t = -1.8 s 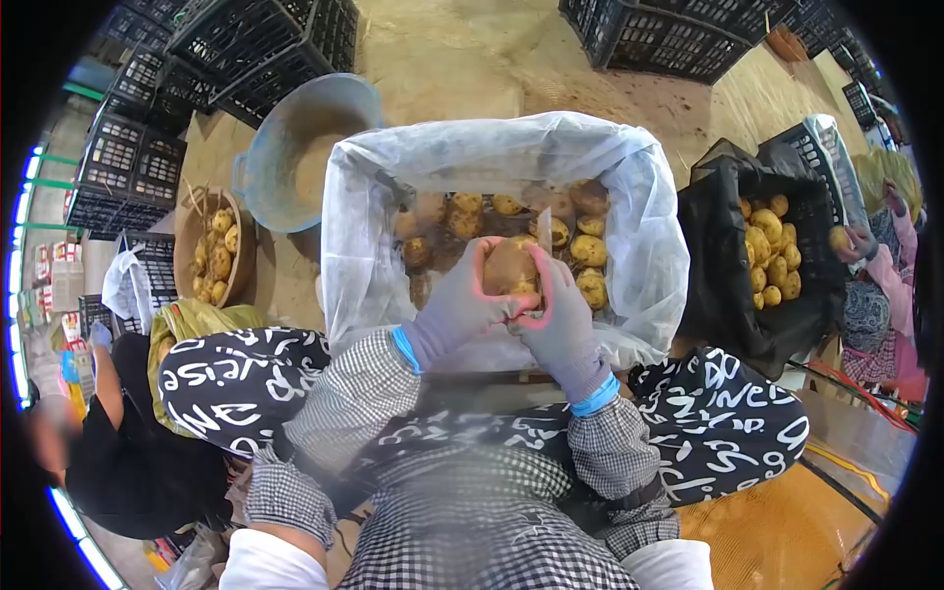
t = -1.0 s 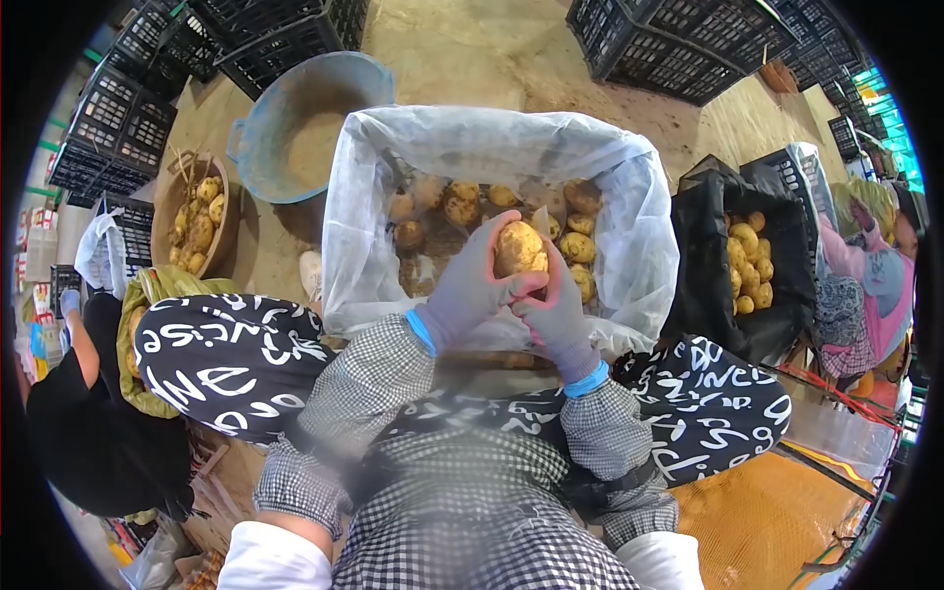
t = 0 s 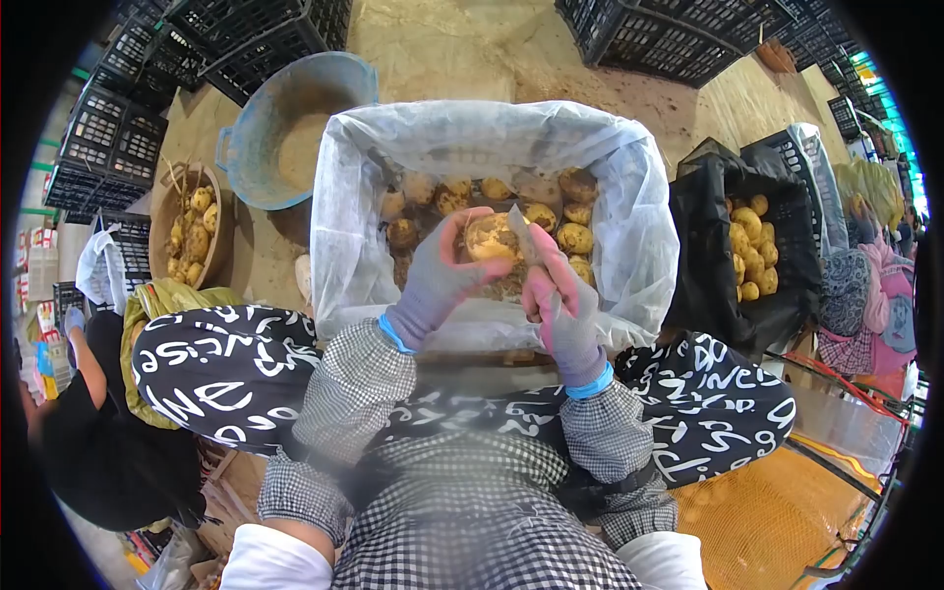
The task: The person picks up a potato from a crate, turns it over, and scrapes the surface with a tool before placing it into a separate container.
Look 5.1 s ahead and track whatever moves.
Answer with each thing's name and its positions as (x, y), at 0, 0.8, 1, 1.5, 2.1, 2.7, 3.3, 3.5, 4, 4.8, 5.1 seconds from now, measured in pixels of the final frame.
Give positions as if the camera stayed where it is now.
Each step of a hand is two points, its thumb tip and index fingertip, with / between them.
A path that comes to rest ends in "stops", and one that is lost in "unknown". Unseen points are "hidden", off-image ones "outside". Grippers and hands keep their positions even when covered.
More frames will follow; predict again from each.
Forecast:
small knife with green cord: (522, 233) (487, 240) (521, 224) (534, 219) (549, 213) (579, 214) (489, 242) (499, 236) (510, 231) (663, 248) (706, 255)
large muddy potato: (491, 242) (494, 237) (492, 239) (496, 235) (496, 256) (504, 241) (505, 236) (502, 234) (502, 238) (685, 219) hidden
left hand: (509, 266)/(490, 216) (498, 274)/(484, 204) (500, 278)/(482, 202) (505, 279)/(483, 202) (517, 280)/(508, 221) (504, 262)/(501, 207) (503, 263)/(493, 208) (502, 264)/(490, 205) (507, 278)/(495, 209) (458, 189)/(465, 190) (528, 244)/(517, 216)
right hand: (531, 277)/(530, 231) (519, 266)/(516, 230) (525, 260)/(524, 223) (525, 255)/(511, 228) (496, 291)/(517, 229) (526, 260)/(549, 207) (515, 269)/(514, 229) (525, 260)/(528, 220) (532, 256)/(536, 219) (694, 240)/(684, 217) (728, 249)/(715, 222)

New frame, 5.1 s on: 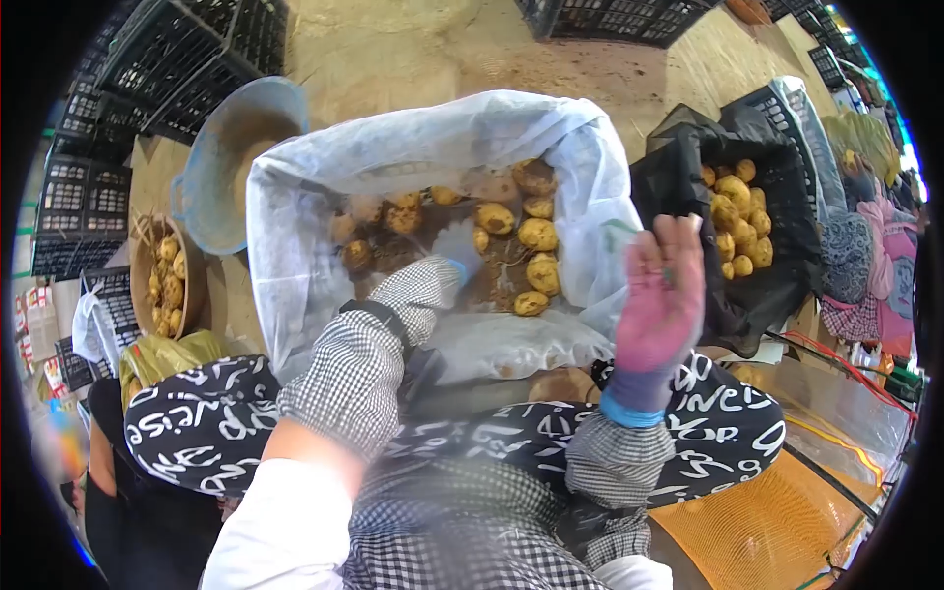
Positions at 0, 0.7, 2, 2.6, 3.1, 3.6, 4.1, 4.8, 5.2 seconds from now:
small knife with green cord: (671, 268) (471, 229) (447, 236) (494, 230) (451, 260) (414, 289) (506, 239) (691, 280) (615, 259)
dirt-speckled oval potato: (472, 239) (417, 305) (399, 311) (388, 299) (407, 299) (400, 289) (427, 297) hidden hidden
small round yellow potato: (529, 304) hidden hidden hidden hidden hidden hidden (539, 300) (494, 266)
left hand: (484, 251)/(470, 222) (436, 333)/(419, 249) (412, 317)/(405, 262) (404, 329)/(398, 248) (419, 327)/(407, 265) (397, 308)/(399, 253) (410, 322)/(415, 254) (527, 314)/(523, 293) (472, 251)/(487, 235)
right hand: (699, 261)/(682, 222) (440, 331)/(446, 253) (426, 334)/(436, 254) (456, 301)/(472, 242) (428, 326)/(409, 280) (443, 316)/(437, 269) (430, 329)/(462, 247) (717, 287)/(706, 242) (543, 275)/(575, 230)

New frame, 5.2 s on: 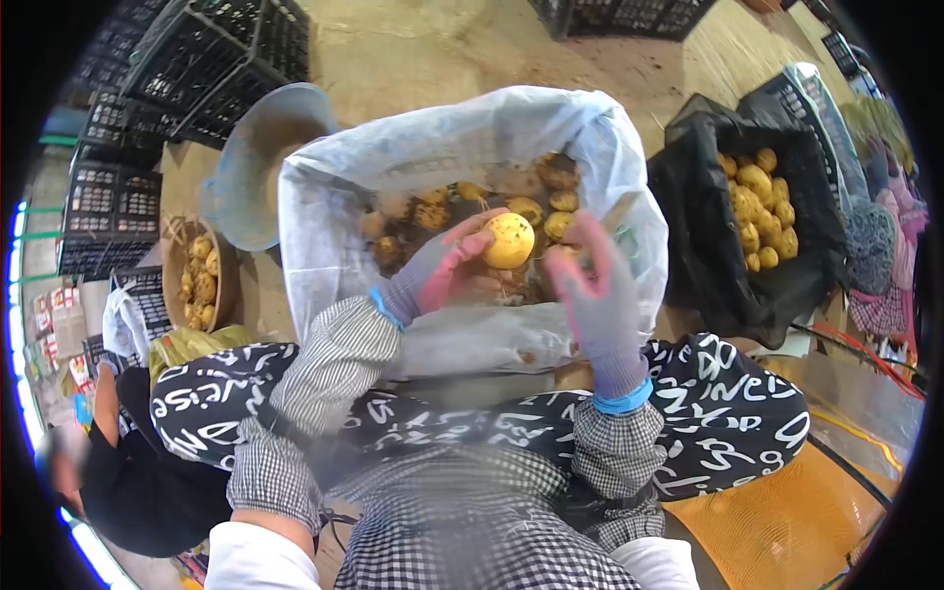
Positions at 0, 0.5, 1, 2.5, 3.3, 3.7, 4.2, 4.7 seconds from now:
small knife with green cord: (625, 235) (496, 211) (714, 259) (526, 227) (544, 214) (548, 216) (693, 238) (512, 222)
small round yellow potato: (506, 240) (469, 275) hidden hidden hidden hidden hidden hidden
smooth yellow potato: (568, 265) (569, 264) (570, 263) (452, 265) (492, 264) (517, 265) hidden hidden
large spotted yellow potato: (559, 226) (559, 226) (559, 226) (559, 226) (559, 226) (559, 226) (571, 230) (456, 250)
left hand: (490, 234)/(507, 221) (416, 267)/(436, 234) (574, 284)/(560, 252) (447, 301)/(441, 228) (491, 303)/(483, 225) (478, 238)/(480, 210) (568, 242)/(569, 212) (422, 233)/(461, 230)
right hand: (559, 256)/(588, 212) (455, 315)/(481, 230) (744, 267)/(729, 220) (487, 277)/(496, 237) (485, 286)/(512, 231) (559, 245)/(528, 238) (715, 252)/(692, 215) (477, 269)/(482, 229)

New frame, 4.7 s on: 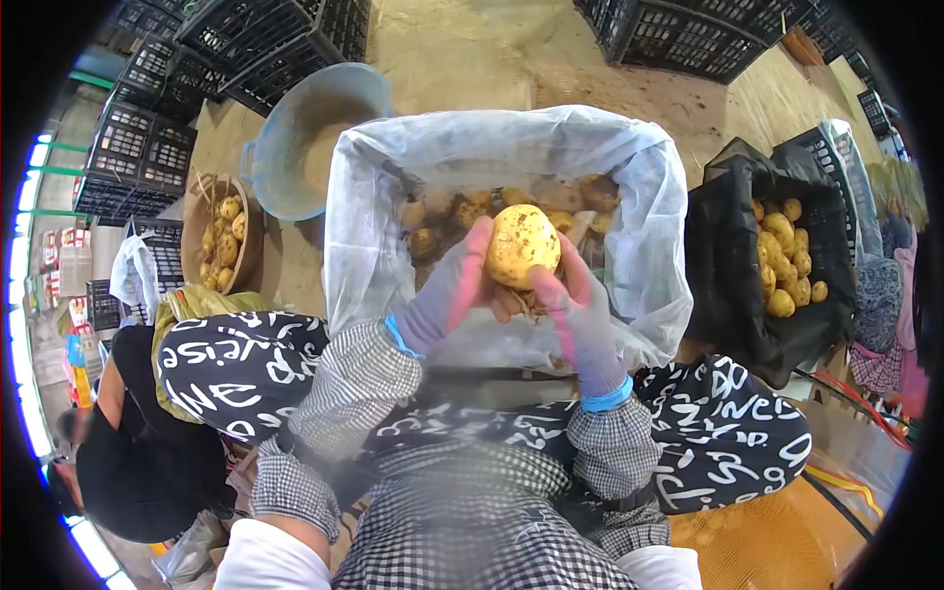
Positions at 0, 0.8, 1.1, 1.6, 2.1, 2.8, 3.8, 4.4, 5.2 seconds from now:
small knife with green cord: (580, 229) (534, 233) (540, 237) (591, 247) (641, 246) (694, 246) hidden hidden hidden
large spotted yellow potato: (522, 246) (484, 277) (503, 288) (506, 256) (632, 242) hidden hidden hidden hidden
elongated yellow potato: (562, 223) (562, 223) (562, 223) (562, 223) (562, 223) (540, 221) (506, 265) (520, 270) hidden
round muddy potato: (423, 242) (423, 242) (423, 242) (423, 242) (423, 242) (423, 242) (423, 242) (423, 242) (485, 239)
left hand: (498, 224)/(524, 229) (464, 252)/(494, 244) (489, 258)/(516, 257) (490, 265)/(504, 237) (471, 206)/(482, 200) (552, 231)/(531, 208) (491, 282)/(489, 233) (483, 251)/(492, 214) (492, 216)/(502, 236)
right hand: (546, 266)/(548, 231) (520, 277)/(519, 250) (555, 270)/(523, 253) (506, 296)/(540, 225) (632, 263)/(630, 225) (658, 258)/(659, 227) (553, 258)/(541, 244) (567, 270)/(533, 252) (536, 269)/(567, 220)

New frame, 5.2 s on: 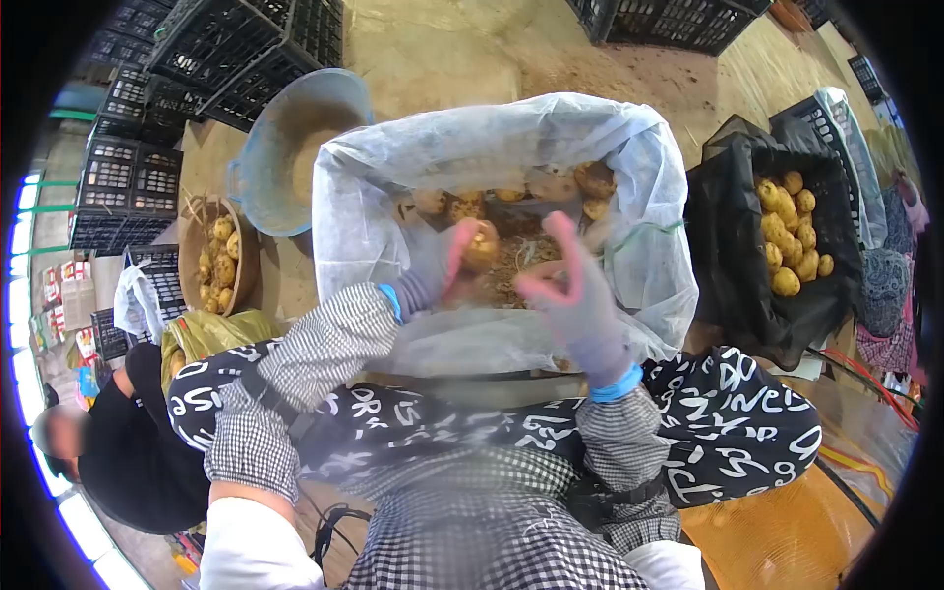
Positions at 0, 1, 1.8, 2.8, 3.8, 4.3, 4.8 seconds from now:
small knife with green cord: hidden hidden (607, 246) (574, 251) hidden hidden (605, 224)
round muddy potato: (478, 245) (542, 262) (527, 281) (515, 284) (569, 247) (589, 258) (569, 251)
left hand: (482, 222)/(496, 240) (538, 284)/(533, 226) (529, 323)/(531, 240) (518, 312)/(519, 254) (429, 247)/(429, 227) (421, 269)/(421, 252) (553, 281)/(543, 207)
right hand: (532, 277)/(561, 222) (573, 264)/(529, 253) (547, 266)/(554, 240) (541, 273)/(532, 271) (601, 229)/(565, 219) (613, 235)/(570, 222) (615, 231)/(568, 219)

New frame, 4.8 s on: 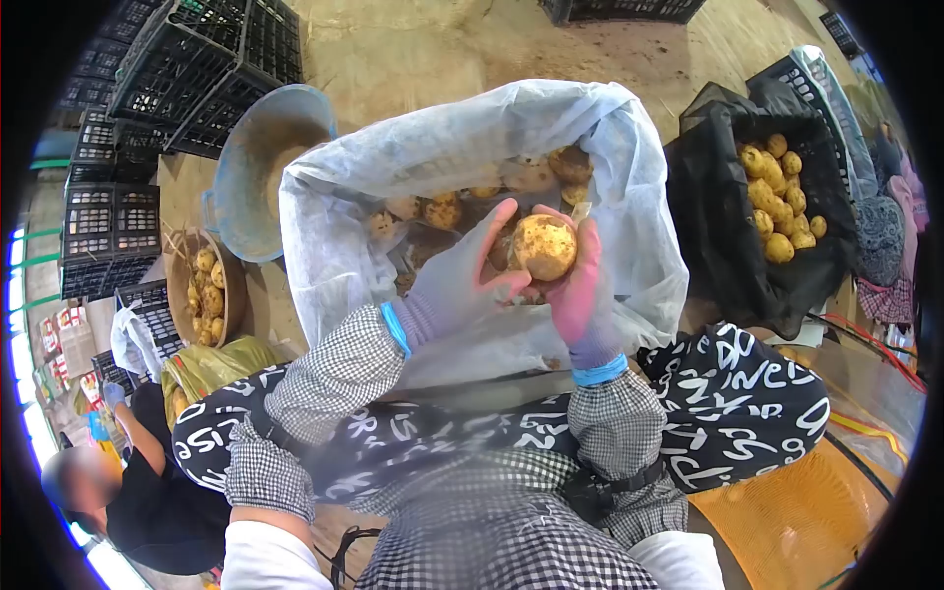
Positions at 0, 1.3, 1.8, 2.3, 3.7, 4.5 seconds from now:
small knife with green cord: (580, 214) (575, 240) (588, 246) hidden hidden hidden
round muddy potato: (544, 246) (485, 276) (527, 264) (770, 375) hidden hidden
mud-patched yellow potato: (443, 214) (443, 214) (443, 214) hidden (491, 283) (522, 295)
left hand: (529, 282)/(511, 204) (487, 308)/(483, 240) (479, 276)/(493, 256) (475, 215)/(471, 204) (457, 368)/(437, 284) (488, 336)/(474, 278)
right hand: (590, 220)/(540, 213) (492, 309)/(521, 219) (501, 288)/(538, 232) (738, 394)/(789, 328) (461, 364)/(468, 278) (488, 353)/(510, 283)

